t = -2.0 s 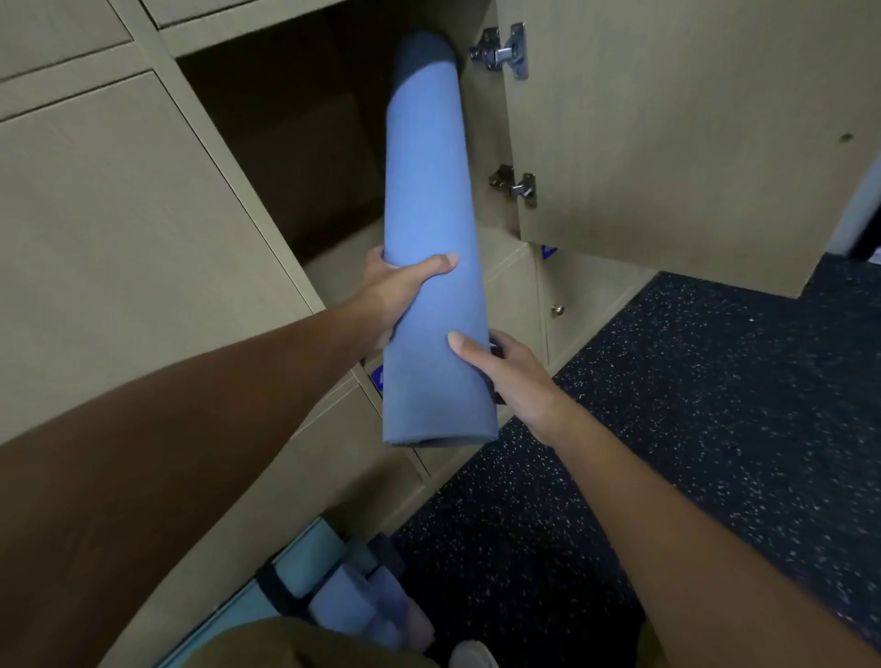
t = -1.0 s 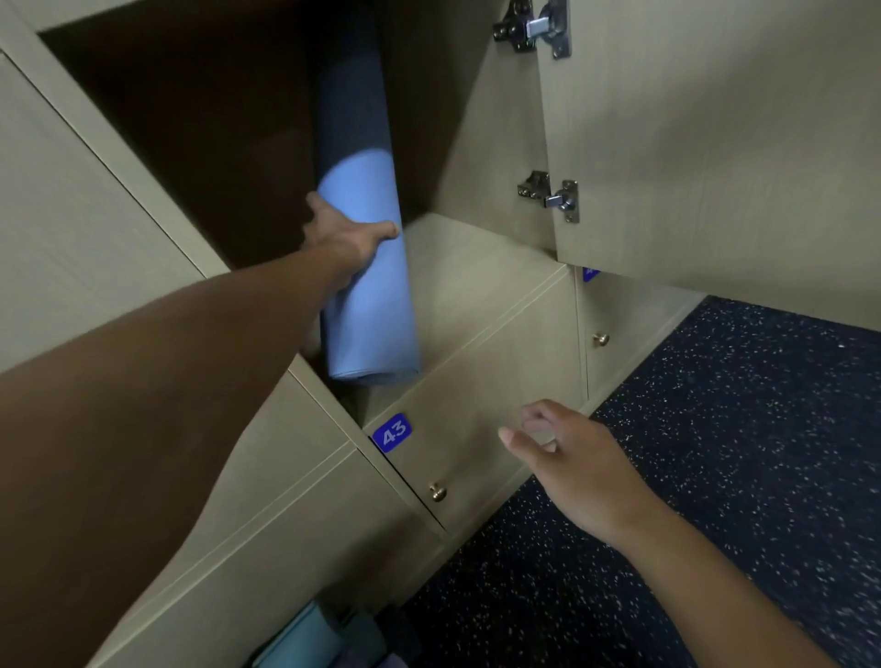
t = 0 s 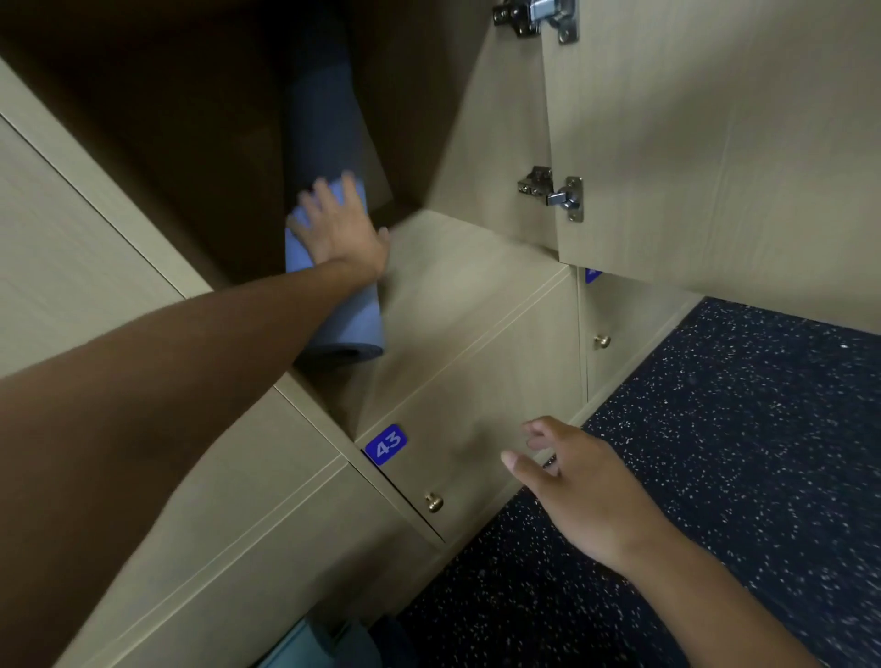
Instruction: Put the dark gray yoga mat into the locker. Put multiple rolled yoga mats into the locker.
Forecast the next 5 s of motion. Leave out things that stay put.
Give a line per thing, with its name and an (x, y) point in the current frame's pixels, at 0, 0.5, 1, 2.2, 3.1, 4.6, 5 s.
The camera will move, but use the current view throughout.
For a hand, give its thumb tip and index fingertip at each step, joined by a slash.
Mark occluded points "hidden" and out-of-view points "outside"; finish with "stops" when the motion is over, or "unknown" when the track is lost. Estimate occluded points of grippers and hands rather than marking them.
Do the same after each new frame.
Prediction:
large blue-gray yoga mat: (328, 193) (319, 229) stops
wooden locker door 38: (730, 145) (730, 145) (730, 145) (861, 48) (407, 191) stops
left hand: (384, 233)/(344, 182) (459, 417)/(452, 397) (520, 613)/(500, 585) outside/(587, 642) outside outside outside
right hand: (505, 445)/(516, 415) (607, 450)/(612, 423) outside outside (500, 667)/(491, 590) outside outside

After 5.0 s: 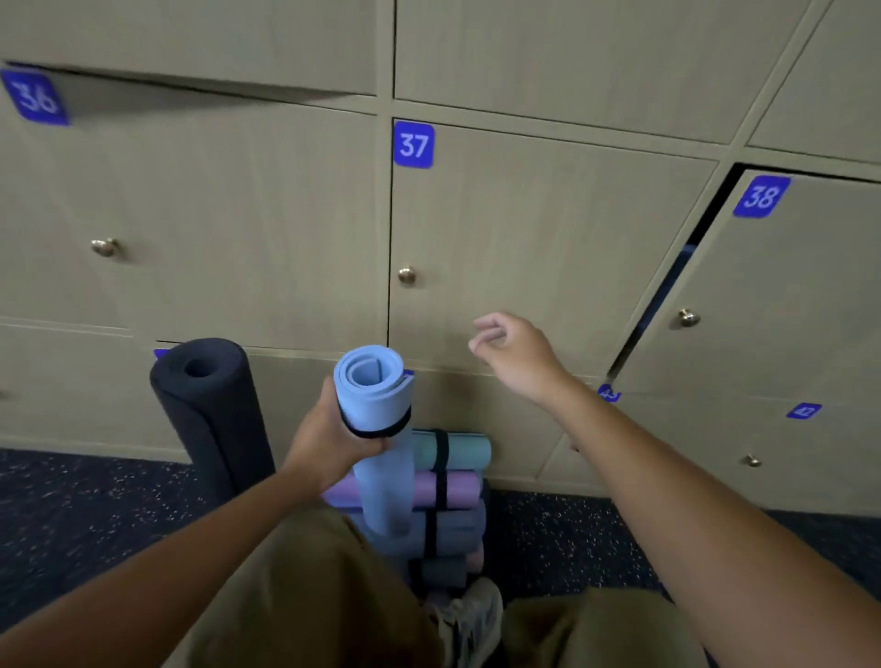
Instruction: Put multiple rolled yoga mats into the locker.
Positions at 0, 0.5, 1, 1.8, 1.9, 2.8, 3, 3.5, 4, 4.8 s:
wooden locker door 37: (537, 255) (547, 246) (546, 280) (783, 400) (609, 330) stops
light blue rolled mat: (380, 441) (327, 452) (335, 456) (367, 514) (369, 517) (371, 463) (374, 442) (376, 425) (357, 428) (335, 444)
teal rolled mat: (427, 450) (427, 450) (427, 450) (427, 450) (427, 450) (427, 450) (427, 450) (408, 453) (442, 445) (482, 435)
left hand: (393, 444)/(364, 371) (348, 448)/(304, 393) (358, 462)/(318, 410) (387, 523)/(361, 446) (388, 528)/(362, 448) (392, 458)/(360, 413) (395, 429)/(363, 398) (391, 425)/(365, 391) (378, 422)/(357, 400) (350, 410)/(339, 394)
right hand: (474, 342)/(473, 329) (391, 295)/(398, 271) (409, 347)/(408, 334) (666, 588)/(816, 572) (660, 597)/(782, 553) (459, 480)/(472, 448) (453, 470)/(466, 435) (419, 469)/(413, 422) (456, 450)/(446, 416) (520, 427)/(476, 384)

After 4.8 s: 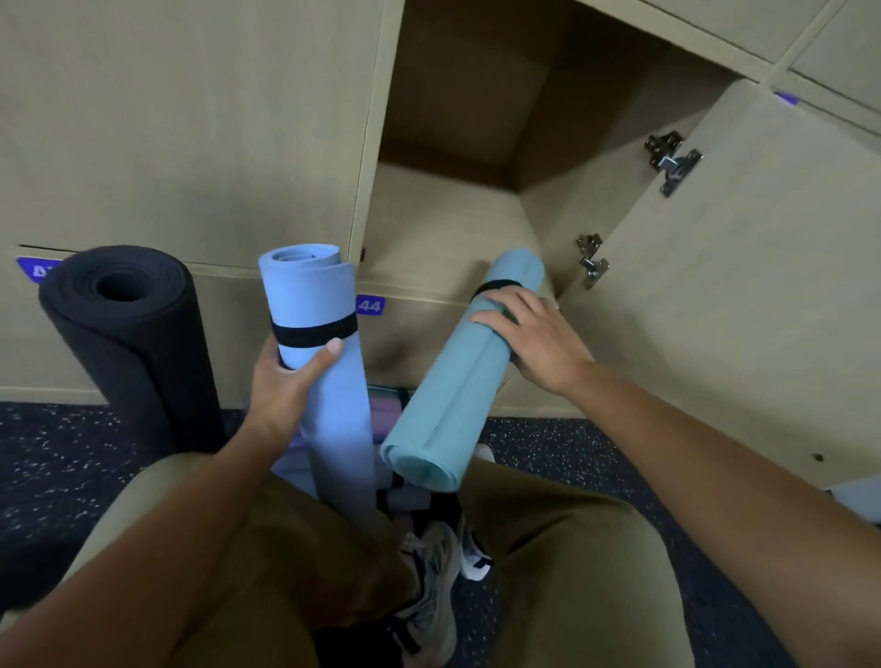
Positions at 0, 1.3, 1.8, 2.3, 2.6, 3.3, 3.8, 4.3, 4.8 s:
light blue rolled mat: (328, 386) hidden (397, 276) (414, 265) (398, 235) (405, 214) (387, 198) (379, 170) (379, 161)
teal rolled mat: (465, 369) (485, 260) (480, 248) (476, 245) (461, 239) (462, 229) (444, 215) (432, 188) (431, 181)
right hand: (519, 362)/(477, 317) (487, 290)/(487, 292) (479, 272)/(483, 278) (485, 269)/(495, 281) (482, 266)/(495, 278) (483, 257)/(481, 260) (484, 267)/(487, 270) (468, 278)/(463, 279) (471, 289)/(461, 293)

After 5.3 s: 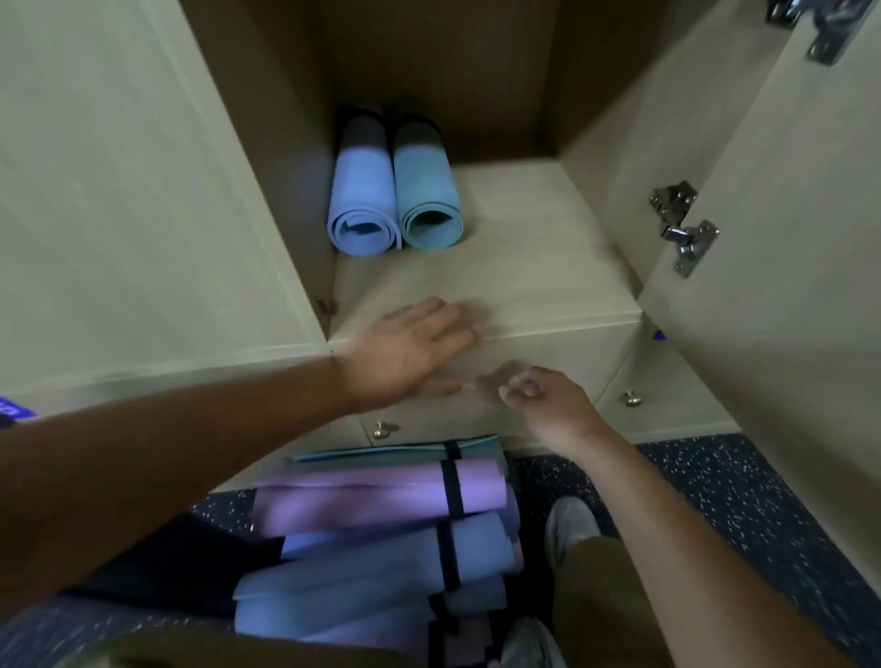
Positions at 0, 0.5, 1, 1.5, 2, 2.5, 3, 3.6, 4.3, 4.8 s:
pink-purple rolled mat: (379, 497) (379, 497) (379, 505) (389, 523) (436, 476) (465, 386) (502, 316) (549, 298) (515, 231) (495, 197)
sky blue rolled mat: (374, 576) (374, 576) (388, 572) (411, 567) (489, 521) (558, 443) (629, 345) (633, 315) (616, 253) (572, 208)
left hand: (468, 377)/(465, 332) (411, 518)/(388, 455) (401, 532)/(376, 482) (393, 548)/(368, 489) (436, 524)/(410, 464) (480, 393)/(443, 336) (557, 272)/(484, 258) (652, 384)/(615, 292) (617, 343)/(633, 273) (589, 271)/(592, 213)
right hand: (500, 385)/(506, 390) (447, 544)/(502, 549) (426, 564)/(430, 574) (431, 562)/(442, 562) (494, 509)/(514, 496) (579, 346)/(581, 351) (634, 308)/(588, 319) (653, 283)/(574, 306) (661, 294)/(600, 318) (600, 318)/(580, 332)

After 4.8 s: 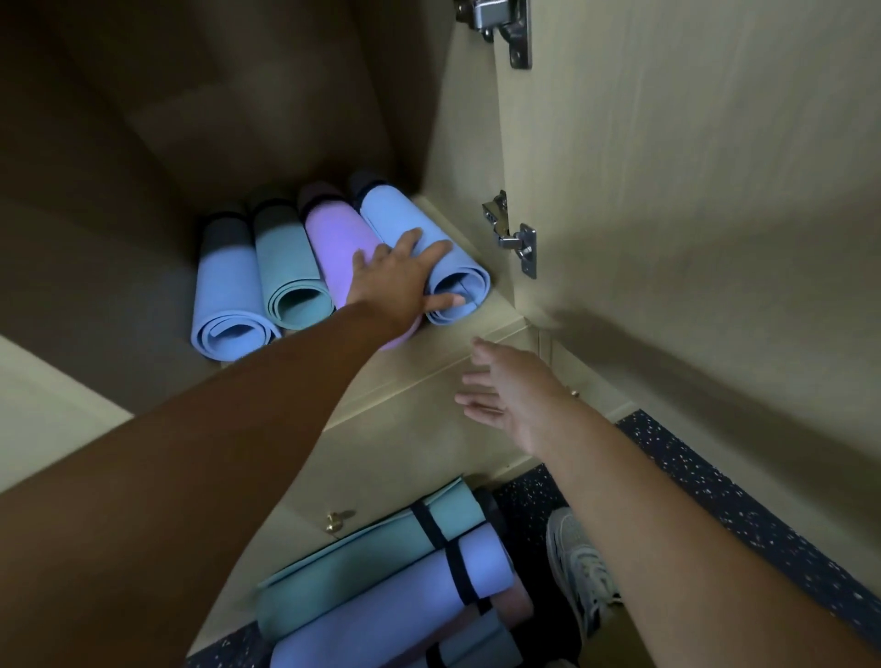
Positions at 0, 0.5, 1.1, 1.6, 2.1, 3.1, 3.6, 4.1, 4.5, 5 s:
pink-purple rolled mat: (347, 258) (337, 231) (305, 222) stops
sky blue rolled mat: (417, 245) (399, 220) (328, 244) stops
periwinkle rolled mat with pink lining: (399, 606) (399, 606) (399, 606) (399, 606) (388, 615) (374, 610) (349, 590) outside outside outside
dusty blue rolled mat: (465, 647) (465, 647) (465, 647) (465, 647) outside (421, 645) outside hidden hidden outside
left hand: (458, 296)/(442, 241) (419, 270)/(408, 213) (419, 300)/(403, 263) (414, 590)/(407, 550) (386, 639)/(361, 587) (385, 647)/(353, 587) (369, 619)/(322, 561) outside outside outside/(224, 631)
right hand: (472, 342)/(466, 359) (456, 376)/(464, 379) (449, 404)/(462, 398) (463, 549)/(479, 538) outside/(498, 654) (481, 525)/(523, 521) (499, 417)/(490, 422) (570, 432)/(510, 468) outside/(501, 635) (379, 645)/(399, 621)

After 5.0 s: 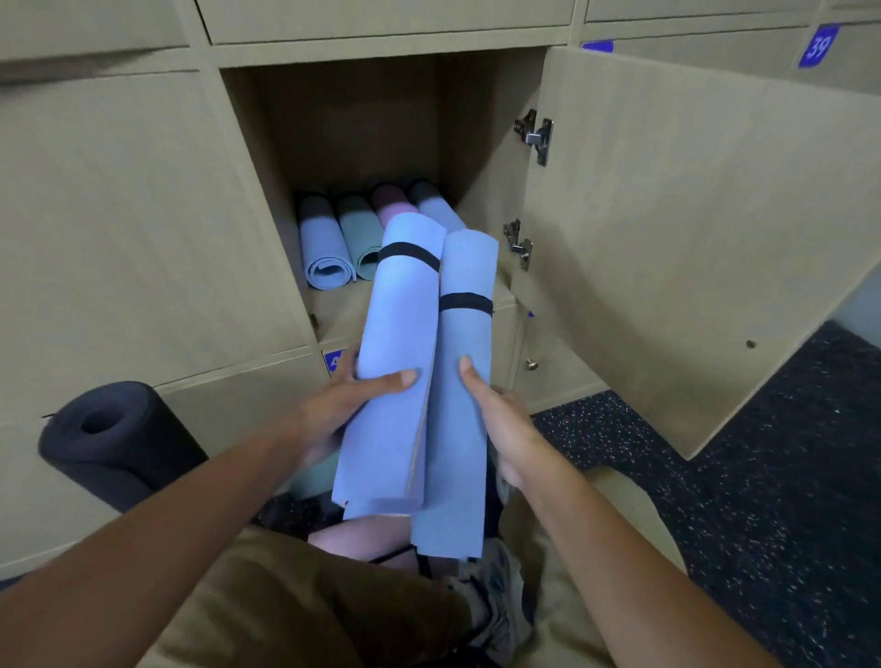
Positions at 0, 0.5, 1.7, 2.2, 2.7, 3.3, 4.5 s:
periwinkle rolled mat with pink lining: (392, 365) (378, 273) (324, 226) (336, 216) (333, 205) (340, 204) (340, 204)
dusty blue rolled mat: (458, 393) (434, 303) (440, 259) (436, 258) (441, 256) (441, 244) (375, 206)
left hand: (417, 380)/(400, 348) (399, 267)/(359, 258) (344, 213)/(318, 182) (357, 264)/(362, 251) (345, 241)/(352, 231) (437, 272)/(446, 243) (413, 237)/(386, 219)
right hand: (457, 360)/(448, 384) (420, 325)/(420, 330) (436, 277)/(431, 270) (426, 279)/(426, 273) (433, 281)/(438, 274) (437, 262)/(437, 264) (440, 272)/(430, 273)

